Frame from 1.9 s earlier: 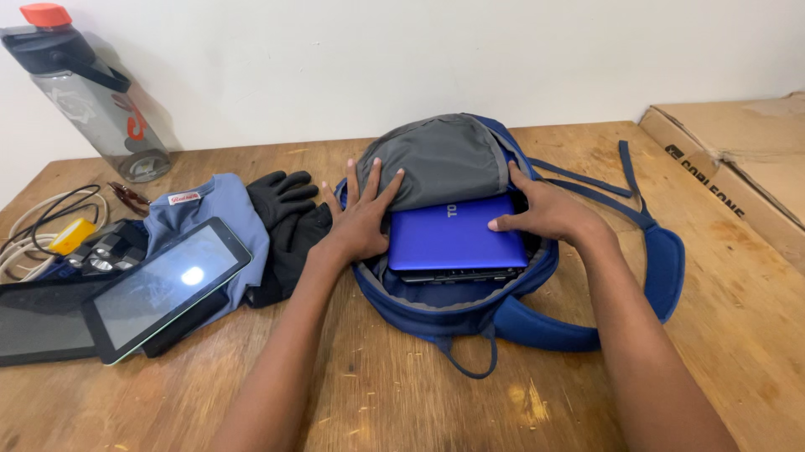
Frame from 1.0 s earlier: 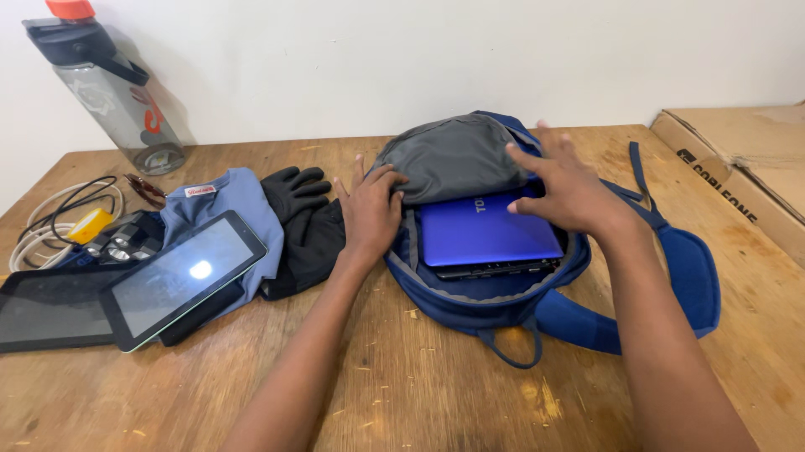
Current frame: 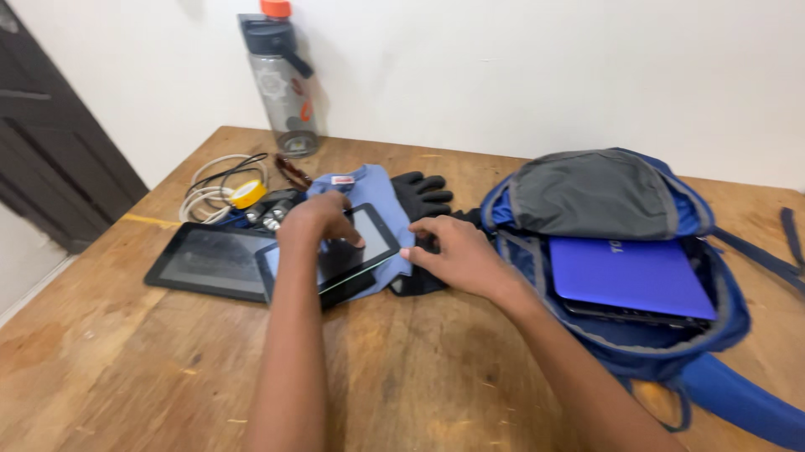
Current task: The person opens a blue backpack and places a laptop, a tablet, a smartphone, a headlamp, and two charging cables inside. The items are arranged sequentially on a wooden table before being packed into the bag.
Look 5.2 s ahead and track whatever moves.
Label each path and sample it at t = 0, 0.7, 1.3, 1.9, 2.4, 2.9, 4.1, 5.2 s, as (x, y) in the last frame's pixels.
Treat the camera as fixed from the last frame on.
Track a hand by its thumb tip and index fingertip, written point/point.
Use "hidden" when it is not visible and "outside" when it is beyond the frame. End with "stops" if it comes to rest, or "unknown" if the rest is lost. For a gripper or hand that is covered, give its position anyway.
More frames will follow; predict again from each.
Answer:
tablet with mint green edge: (333, 256) (433, 234) (647, 175) (641, 252) (691, 306) (671, 291) (628, 255) (610, 238)
left hand: (359, 250)/(347, 208) (447, 182)/(434, 163) (604, 140)/(593, 143) (619, 190)/(584, 172) (615, 315)/(634, 232) (670, 366)/(654, 270) (618, 289)/(607, 243) (575, 232)/(577, 197)
right hand: (407, 253)/(415, 228) (469, 191)/(461, 205) (729, 198)/(704, 200) (684, 243)/(679, 200) (702, 276)/(688, 257) (688, 272)/(674, 255) (668, 287)/(661, 255) (647, 265)/(650, 241)

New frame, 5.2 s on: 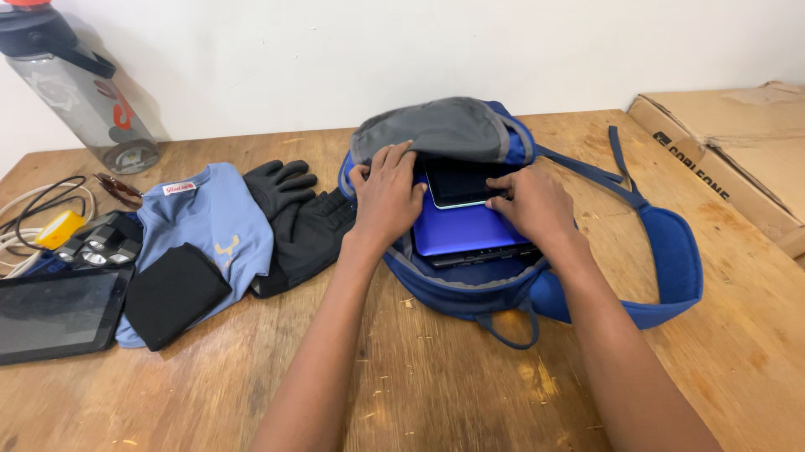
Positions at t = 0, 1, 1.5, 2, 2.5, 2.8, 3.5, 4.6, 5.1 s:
tablet with mint green edge: (463, 185) (435, 190) stops
black tablet: (53, 315) (53, 315) (128, 299) (94, 291) (233, 188) (380, 191) (505, 170) (507, 202) (472, 198)
left hand: (421, 188)/(414, 152) (78, 215)/(58, 208) outside outside (8, 165)/(27, 192) (264, 203)/(276, 221) (474, 150)/(474, 175) (408, 150)/(404, 149) (409, 153)/(406, 153)
right hand: (492, 203)/(491, 179) (198, 278)/(201, 259) (83, 323)/(116, 300) (85, 305)/(115, 300) (228, 198)/(240, 209) (397, 145)/(398, 150) (513, 184)/(523, 148) (526, 232)/(488, 202) (489, 245)/(446, 203)

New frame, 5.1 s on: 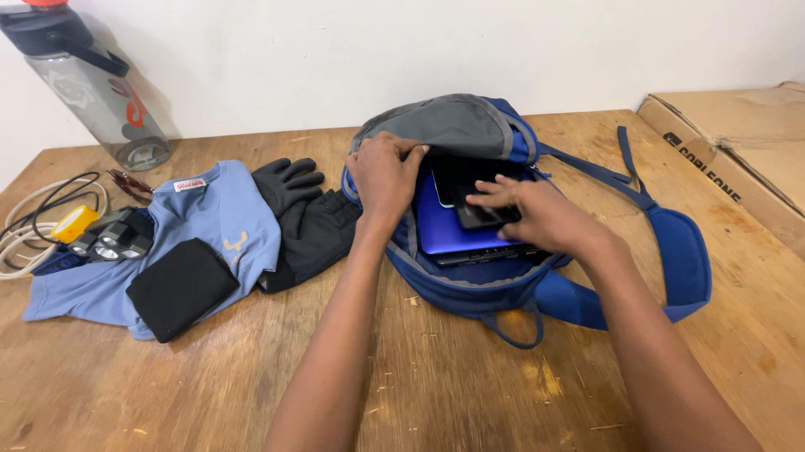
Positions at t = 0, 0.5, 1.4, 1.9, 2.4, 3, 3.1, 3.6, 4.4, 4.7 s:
tablet with mint green edge: (444, 188) (444, 188) hidden hidden (465, 183) (481, 193) (482, 191) (478, 189) (507, 187) (515, 187)
black tablet: (484, 195) (473, 193) (473, 181) (467, 175) (468, 175) (477, 181) (477, 179) (477, 179) (505, 179) (511, 178)
left hand: (424, 146)/(421, 146) (426, 151)/(424, 149) (462, 217)/(434, 190) (454, 190)/(435, 188) (450, 185)/(434, 182) (455, 199)/(440, 178) (459, 199)/(447, 187) (467, 193)/(458, 176) (497, 208)/(477, 191) (513, 201)/(473, 179)
right hand: (503, 239)/(461, 197) (480, 224)/(470, 190) (491, 189)/(510, 187) (492, 211)/(498, 172) (478, 209)/(476, 183) (516, 190)/(520, 178) (515, 194)/(518, 176) (505, 202)/(502, 191) (528, 192)/(532, 183) (535, 191)/(538, 172)

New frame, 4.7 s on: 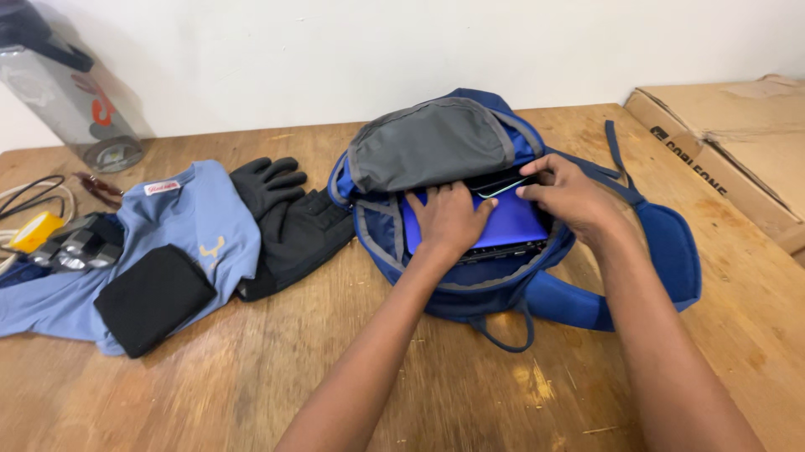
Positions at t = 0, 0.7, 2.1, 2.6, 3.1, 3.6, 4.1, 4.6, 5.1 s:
tablet with mint green edge: (498, 188) (488, 192) (459, 179) (453, 181) (473, 176) stops
black tablet: (494, 180) (486, 182) (463, 173) (455, 174) hidden hidden hidden hidden hidden
headlamp with blue strap: (82, 244) (82, 244) (82, 244) (82, 244) (82, 244) (82, 244) (81, 242) outside (390, 125)
left hand: (497, 203)/(456, 180) (456, 198)/(446, 189) (399, 159)/(409, 116) (416, 162)/(407, 145) (347, 174)/(355, 167) (201, 213)/(203, 197) (94, 259)/(46, 220) (8, 152)/outside (402, 125)/(355, 79)
right hand: (519, 193)/(521, 173) (525, 195)/(529, 174) (477, 203)/(473, 178) (474, 200)/(470, 178) (410, 194)/(429, 193) (154, 237)/(175, 215) (164, 280)/(159, 219) (149, 221)/(159, 146) (388, 176)/(382, 170)

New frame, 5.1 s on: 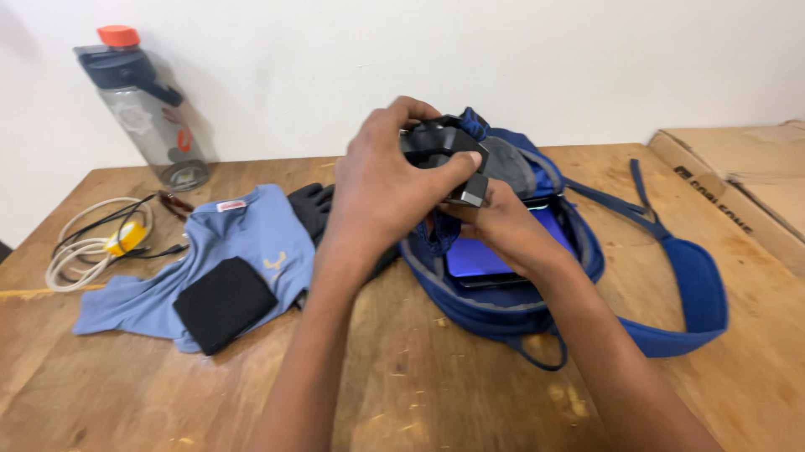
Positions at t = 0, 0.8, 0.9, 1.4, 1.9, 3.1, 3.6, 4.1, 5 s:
headlamp with blue strap: (447, 157) (542, 195) (542, 199) (544, 206) (538, 216) stops
left hand: (468, 159)/(429, 122) (521, 251)/(533, 153) (525, 242)/(536, 160) (527, 226)/(511, 183) (518, 242)/(518, 186) (523, 223)/(499, 195) (521, 225)/(498, 192) (509, 227)/(498, 198) (521, 203)/(511, 190)
right hand: (442, 199)/(435, 194) (577, 166)/(556, 175) (575, 168)/(554, 179) (570, 185)/(563, 201) (560, 229)/(552, 194) (560, 238)/(555, 191) (554, 235)/(550, 190) (555, 232)/(550, 193) (551, 210)/(553, 186)

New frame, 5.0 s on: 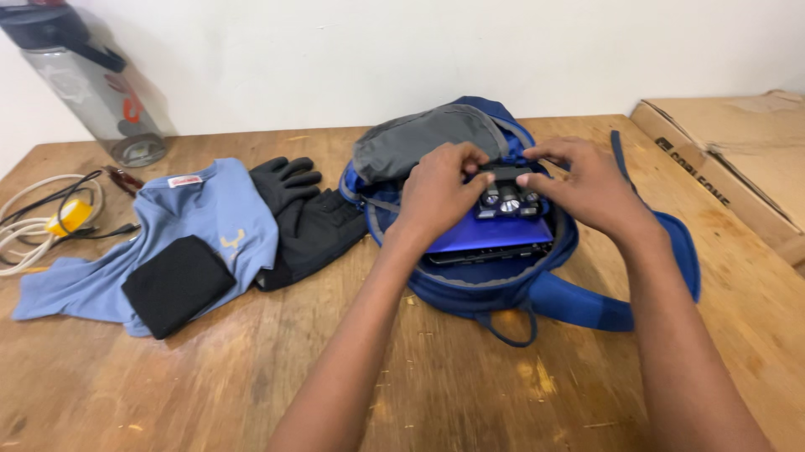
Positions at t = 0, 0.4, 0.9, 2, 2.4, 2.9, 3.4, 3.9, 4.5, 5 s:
headlamp with blue strap: (508, 192) (496, 195) (486, 193) stops
black charging cable: (63, 205) (63, 205) (63, 205) (84, 216) (69, 218) (35, 209) (198, 179) (302, 161) (392, 33) (460, 143)
white charging cable: (40, 227) (40, 227) (40, 227) (63, 228) (29, 246) (13, 218) (130, 199) (234, 236) (253, 254) (253, 254)
left hand: (491, 177)/(482, 162) (457, 167)/(472, 160) (368, 197)/(382, 189) (121, 247)/(105, 232) (65, 233)/(47, 214) outside (157, 156)/(160, 142) (261, 211)/(271, 184) (268, 148)/(252, 104) (470, 193)/(455, 71)
right hand: (524, 184)/(528, 158) (480, 182)/(479, 156) (407, 234)/(397, 196) (344, 238)/(344, 203) (276, 275)/(264, 228) (259, 288)/(244, 231) (285, 202)/(286, 173) (325, 177)/(320, 157) (438, 68)/(440, 50) (452, 113)/(444, 99)

